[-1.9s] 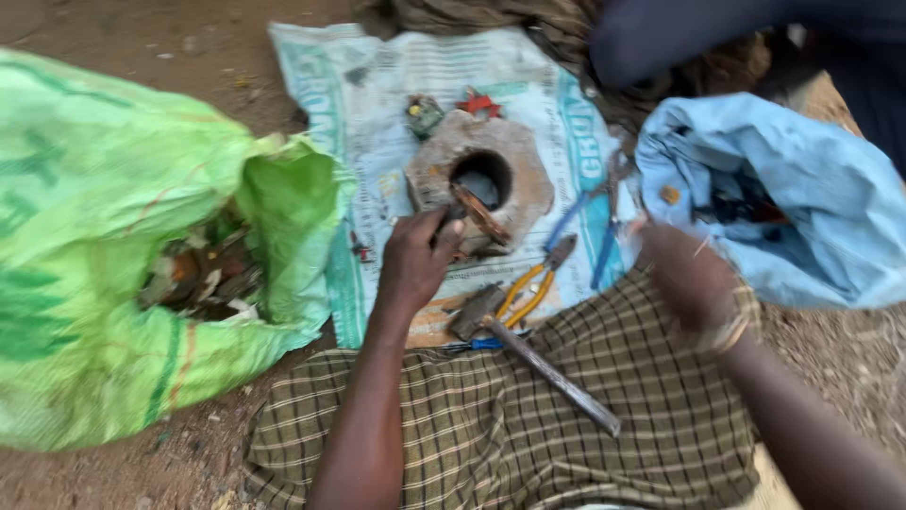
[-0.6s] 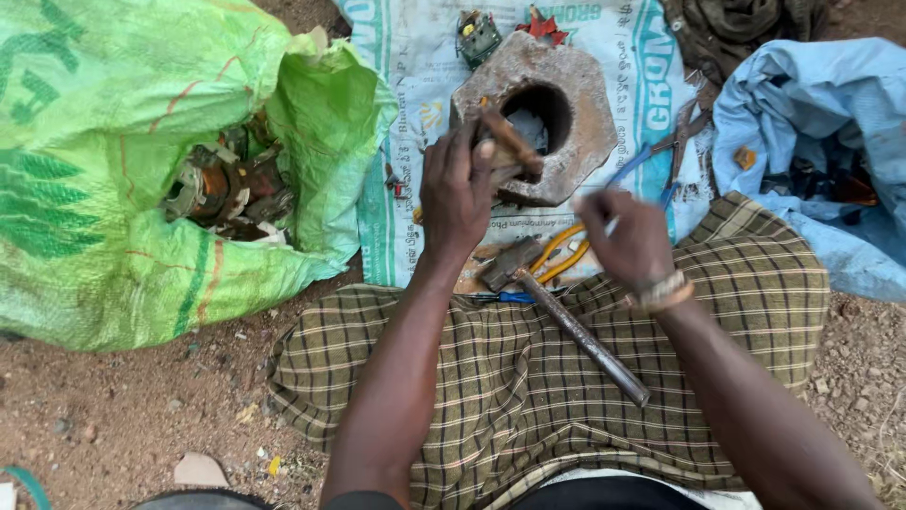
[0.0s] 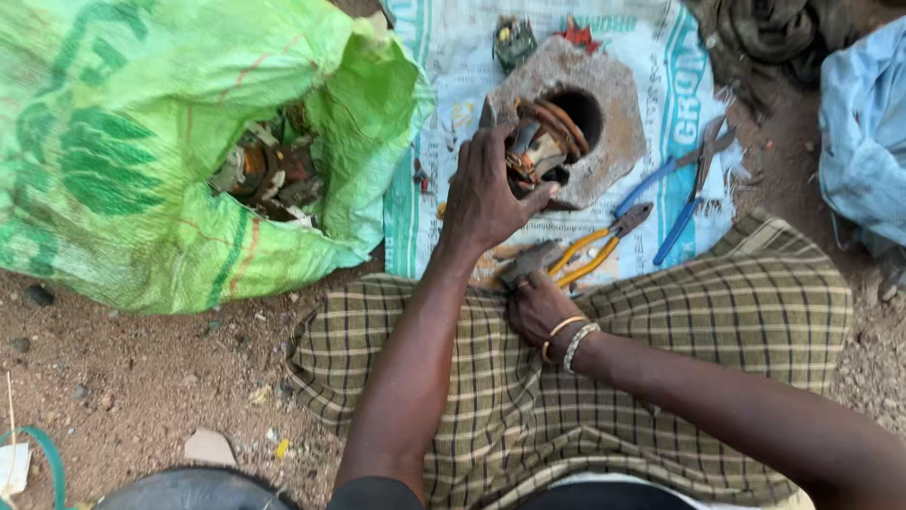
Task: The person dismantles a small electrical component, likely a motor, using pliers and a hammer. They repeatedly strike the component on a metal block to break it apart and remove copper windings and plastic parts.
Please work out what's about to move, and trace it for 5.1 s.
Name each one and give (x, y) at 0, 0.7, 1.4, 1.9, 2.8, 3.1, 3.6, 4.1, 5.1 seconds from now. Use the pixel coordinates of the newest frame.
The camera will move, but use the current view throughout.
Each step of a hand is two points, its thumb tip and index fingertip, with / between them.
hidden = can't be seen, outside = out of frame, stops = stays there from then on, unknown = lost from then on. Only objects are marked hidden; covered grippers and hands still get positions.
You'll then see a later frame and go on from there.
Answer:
copper-wound yoke coil: (544, 144) (534, 145) (535, 142) (544, 136) (546, 142) (550, 134) (529, 159) (548, 146) (514, 149)
blue-handled screwdriver: (561, 272) (601, 241) (562, 161) (536, 108) (536, 67) (536, 54) (533, 81) (530, 107) (600, 181)
left hand: (549, 190)/(509, 128) (538, 180)/(495, 122) (543, 173)/(499, 115) (545, 170)/(500, 112) (544, 173)/(502, 118) (546, 168)/(504, 110) (555, 181)/(505, 120) (549, 181)/(510, 141) (504, 153)/(479, 108)
right hand: (522, 321)/(531, 314) (609, 264)/(602, 226) (570, 156)/(576, 148) (565, 95)/(564, 68) (555, 105)/(566, 84) (531, 84)/(536, 69) (550, 128)/(562, 120) (542, 107)/(548, 86) (599, 197)/(603, 171)

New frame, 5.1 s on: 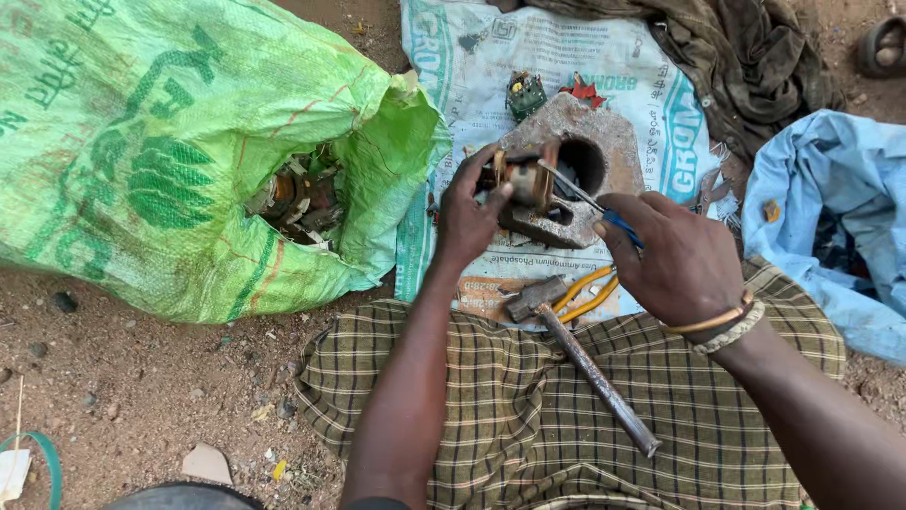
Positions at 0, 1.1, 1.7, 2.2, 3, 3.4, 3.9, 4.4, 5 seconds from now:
copper-wound yoke coil: (521, 180) (568, 178) (543, 193) (543, 202) (521, 192) (515, 196) (513, 202) (511, 202) (501, 192)
blue-handled screwdriver: (600, 211) (603, 138) (633, 227) (570, 226) (554, 223) (550, 254) (541, 253) (530, 252) hidden
dark grey ferrite core piece: hidden hidden hidden hidden (526, 221) (525, 231) (524, 244) (520, 248) (515, 253)
left hand: (511, 183)/(489, 142) (541, 214)/(541, 183) (552, 192)/(530, 200) (534, 185)/(522, 208) (515, 175)/(505, 201) (489, 167)/(486, 206) (479, 183)/(494, 204) (470, 189)/(489, 203) (461, 177)/(483, 162)
right hand: (600, 226)/(603, 202) (597, 166)/(617, 143) (630, 241)/(630, 227) (593, 244)/(596, 246) (581, 251)/(571, 235) (559, 293)/(562, 254) (529, 254)/(519, 246) (532, 264)/(533, 248) (520, 251)/(519, 269)

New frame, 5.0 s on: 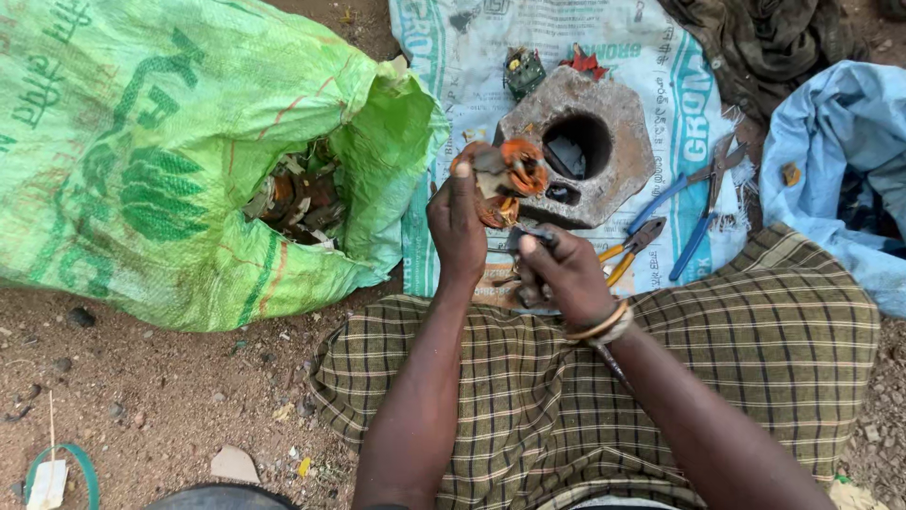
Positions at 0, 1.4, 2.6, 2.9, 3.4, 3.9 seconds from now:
copper-wound yoke coil: (503, 180) (509, 181) (429, 156) (434, 165) (426, 162) (447, 149)
dark grey ferrite core piece: (521, 241) (547, 240) (606, 351) (675, 296) (776, 216) hidden
left hand: (459, 167)/(482, 149) (463, 159)/(492, 150) (392, 164)/(416, 158) (386, 162)/(408, 154) (384, 151)/(404, 182) (400, 140)/(417, 183)
right hand: (526, 239)/(526, 257) (523, 246)/(529, 246) (592, 322)/(589, 310) (510, 278)/(520, 276) (755, 238)/(750, 206) (595, 194)/(583, 179)

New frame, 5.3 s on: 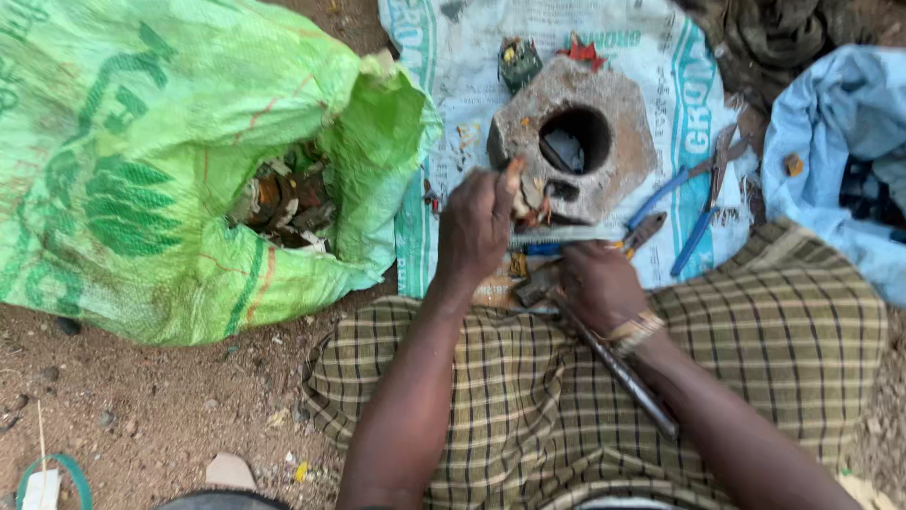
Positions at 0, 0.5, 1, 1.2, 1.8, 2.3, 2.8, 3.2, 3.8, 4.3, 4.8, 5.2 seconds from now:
copper-wound yoke coil: (527, 197) (525, 192) (527, 179) (525, 174) (519, 173) (535, 180) (524, 180) (529, 176) (518, 183) (524, 181) (525, 167) (520, 174)
blue-handled screwdriver: (538, 249) (574, 263) (611, 277) (564, 212) (541, 185) (549, 200) (557, 216) (553, 202) (546, 181) (551, 123) (571, 144) (547, 105)
left hand: (512, 176)/(503, 186) (516, 186)/(508, 175) (520, 191)/(509, 166) (520, 186)/(511, 165) (516, 184)/(498, 165) (525, 196)/(515, 165) (525, 187)/(511, 174) (526, 186)/(507, 164) (521, 182)/(509, 173) (523, 183)/(512, 175) (520, 179)/(508, 169) (515, 182)/(501, 160)
right hand: (562, 262)/(561, 245) (518, 269)/(516, 252) (599, 290)/(603, 263) (585, 248)/(583, 222) (567, 224)/(560, 208) (583, 146)/(586, 131) (566, 248)/(562, 220) (564, 151)/(556, 141) (574, 210)/(566, 199) (570, 107)/(570, 104) (570, 173)/(555, 160) (559, 127)/(544, 123)

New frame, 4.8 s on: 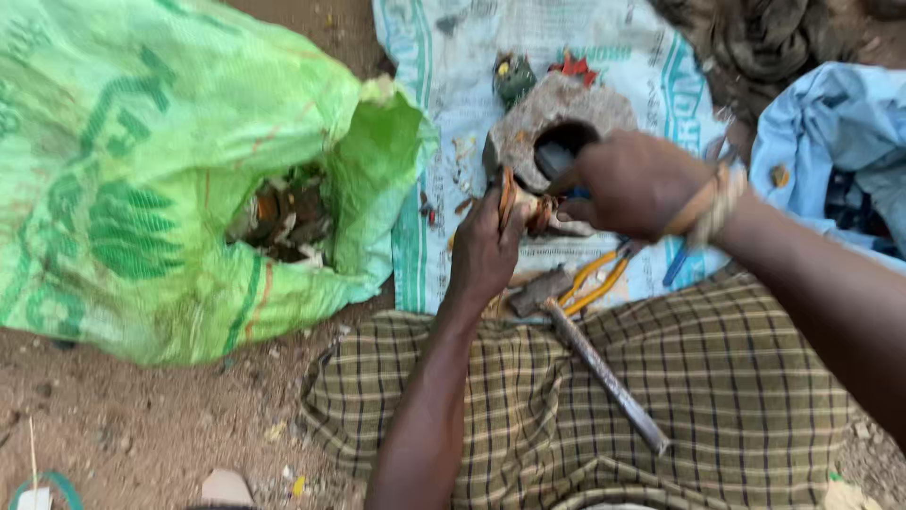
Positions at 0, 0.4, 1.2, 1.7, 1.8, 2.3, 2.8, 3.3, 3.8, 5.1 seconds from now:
copper-wound yoke coil: (524, 207) (519, 214) (532, 246) (499, 257) (477, 259) (435, 230) (477, 261) (462, 241) (479, 243) (672, 211)
blue-handled screwdriver: (569, 194) (544, 158) (573, 212) (589, 242) (589, 274) (529, 279) stops
dark grey ferrite core piece: hidden hidden hidden hidden (498, 245) (472, 210) (532, 288) (707, 350) hidden hidden
left hand: (520, 219)/(507, 209) (515, 222)/(501, 200) (540, 237)/(525, 250) (493, 238)/(481, 241) (471, 230)/(463, 246) (401, 201)/(411, 229) (462, 223)/(460, 240) (443, 205)/(429, 236) (456, 216)/(466, 232) (495, 231)/(440, 170)
right hand: (568, 216)/(553, 202) (556, 172)/(541, 166) (580, 266)/(562, 249) (597, 266)/(588, 248) (582, 289)/(575, 272) (457, 285)/(498, 216) (511, 297)/(516, 274) (681, 355)/(685, 320) (619, 291)/(632, 257) (641, 265)/(695, 229)

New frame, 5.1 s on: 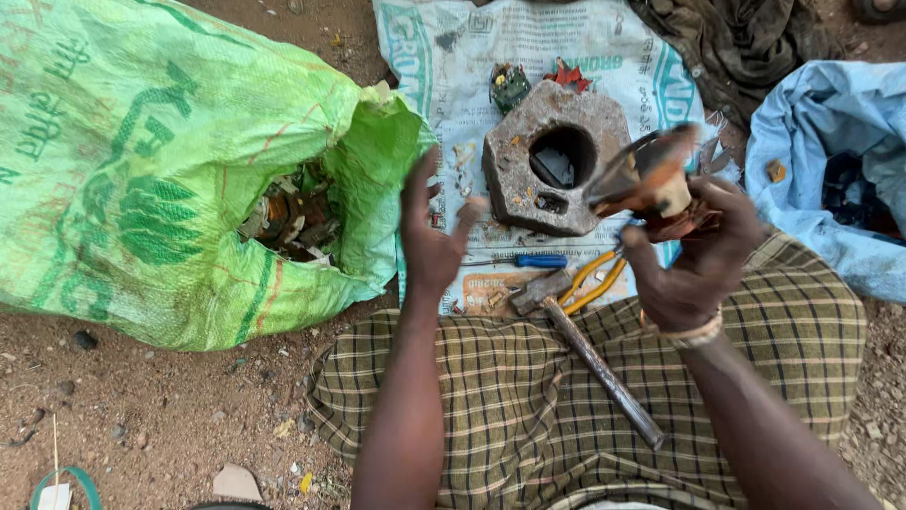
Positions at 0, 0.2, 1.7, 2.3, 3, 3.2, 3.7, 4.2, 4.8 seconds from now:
copper-wound yoke coil: (654, 184) (612, 207) hidden hidden hidden hidden hidden hidden hidden
copper coil with white plastic frame: hidden hidden hidden hidden (440, 228) (574, 225) (570, 212) (543, 203) (533, 203)
left hand: (491, 211)/(438, 155) (441, 189)/(406, 155) (400, 188)/(391, 181) (357, 213)/(358, 203) (456, 257)/(417, 214) (577, 263)/(541, 218) (558, 250)/(528, 184) (567, 241)/(526, 178) (548, 250)/(513, 203)
right hand: (627, 237)/(677, 201) (598, 251)/(631, 201) (527, 83)/outside (576, 332)/(565, 308) (581, 319)/(568, 286) (612, 271)/(605, 223) (620, 208)/(594, 205) (578, 227)/(585, 192) (561, 223)/(571, 215)

